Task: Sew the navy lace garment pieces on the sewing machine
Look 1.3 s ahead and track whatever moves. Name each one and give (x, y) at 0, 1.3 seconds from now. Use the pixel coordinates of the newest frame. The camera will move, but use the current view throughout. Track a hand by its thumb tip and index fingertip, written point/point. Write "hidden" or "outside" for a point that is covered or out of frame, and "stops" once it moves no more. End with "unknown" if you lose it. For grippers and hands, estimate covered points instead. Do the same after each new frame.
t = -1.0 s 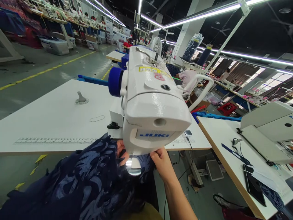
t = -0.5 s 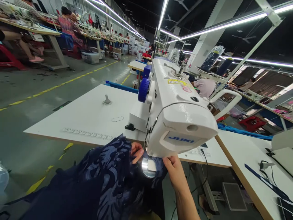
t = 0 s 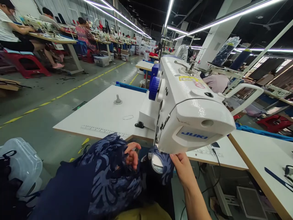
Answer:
right hand: (171, 152)/(168, 144) (173, 178)/(171, 172)

